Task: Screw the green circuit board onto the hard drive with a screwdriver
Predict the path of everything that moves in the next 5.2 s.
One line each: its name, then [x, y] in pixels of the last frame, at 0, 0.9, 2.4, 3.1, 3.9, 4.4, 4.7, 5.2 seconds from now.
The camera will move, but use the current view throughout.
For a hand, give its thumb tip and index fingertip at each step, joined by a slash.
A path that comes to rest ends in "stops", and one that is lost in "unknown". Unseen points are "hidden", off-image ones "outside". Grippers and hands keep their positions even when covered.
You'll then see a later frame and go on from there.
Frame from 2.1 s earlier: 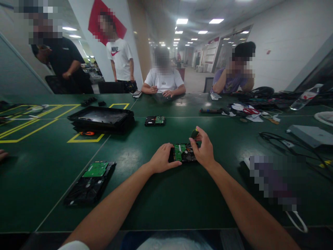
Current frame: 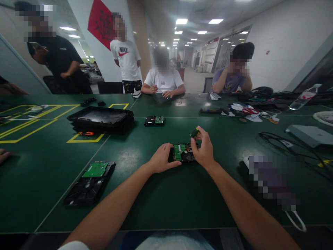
left hand: [180, 163]/[176, 148] [180, 164]/[176, 148] [173, 148]/[164, 158] [169, 151]/[166, 161] [177, 153]/[170, 159] stops

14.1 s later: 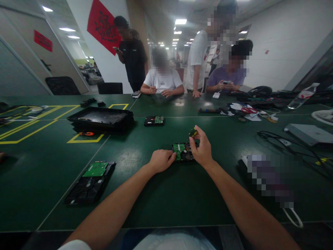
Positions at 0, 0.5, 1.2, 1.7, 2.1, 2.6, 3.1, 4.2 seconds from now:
left hand: [176, 154]/[171, 159] [176, 154]/[171, 160] [176, 154]/[170, 159] [176, 154]/[170, 159] [176, 153]/[171, 157] [176, 152]/[173, 146] [177, 156]/[174, 147] [177, 156]/[177, 148]
right hand: [191, 139]/[196, 126] [192, 138]/[195, 126] [195, 134]/[194, 130] [198, 130]/[191, 131] [199, 130]/[193, 134] [199, 131]/[191, 135] [200, 130]/[190, 133] [198, 132]/[191, 138]

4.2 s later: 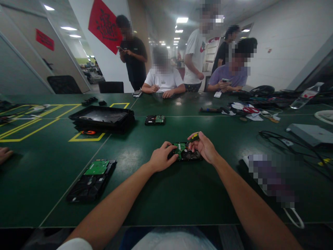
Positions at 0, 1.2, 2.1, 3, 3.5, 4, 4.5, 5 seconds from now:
black and yellow screwdriver: [193, 138] [202, 131] [215, 130] [218, 130] [194, 130] [182, 121] [174, 125] [175, 127]
black hard drive with green circuit board: [186, 151] [186, 151] [183, 148] [187, 145] stops
left hand: [177, 155]/[177, 147] [179, 153]/[175, 142] [186, 160]/[176, 141] [192, 158]/[189, 149] [198, 132]/[197, 124] [190, 120]/[190, 119] [178, 117]/[179, 121] [178, 118]/[179, 123]
right hand: [199, 131]/[191, 138] [200, 132]/[203, 128] [212, 129]/[215, 127] [214, 130]/[220, 125] [195, 135]/[198, 130] [195, 136]/[198, 132] [190, 143]/[196, 144] [189, 145]/[195, 145]

